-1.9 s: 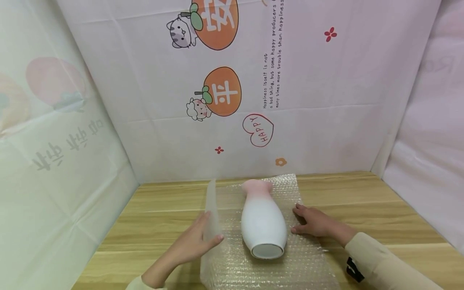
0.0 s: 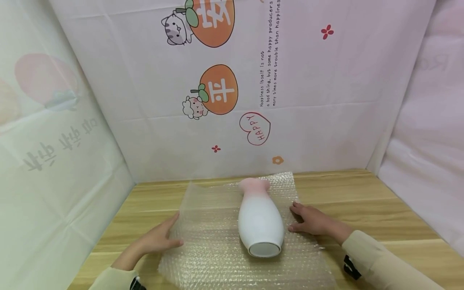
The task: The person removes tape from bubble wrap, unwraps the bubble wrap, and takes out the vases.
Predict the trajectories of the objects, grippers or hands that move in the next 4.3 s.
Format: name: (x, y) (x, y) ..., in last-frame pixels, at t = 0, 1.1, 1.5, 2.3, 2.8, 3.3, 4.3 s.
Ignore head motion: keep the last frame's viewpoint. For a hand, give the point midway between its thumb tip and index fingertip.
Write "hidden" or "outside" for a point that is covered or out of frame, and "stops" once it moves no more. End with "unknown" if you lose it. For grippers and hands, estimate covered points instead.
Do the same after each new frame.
left hand: (185, 226) (185, 235) (185, 235) (192, 216) (216, 198) (239, 192) (257, 195)

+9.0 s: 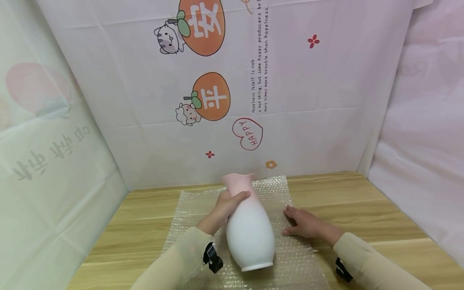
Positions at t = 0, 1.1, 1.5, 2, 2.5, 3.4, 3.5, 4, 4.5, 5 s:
pink and white vase: (249, 223) (210, 197) (187, 185) (162, 183) (143, 187) (131, 192) (130, 193) (128, 195) stops
left hand: (249, 194) (209, 173) (186, 167) (158, 166) (139, 168) (130, 176) (130, 177) (126, 179) (121, 179) (121, 180)

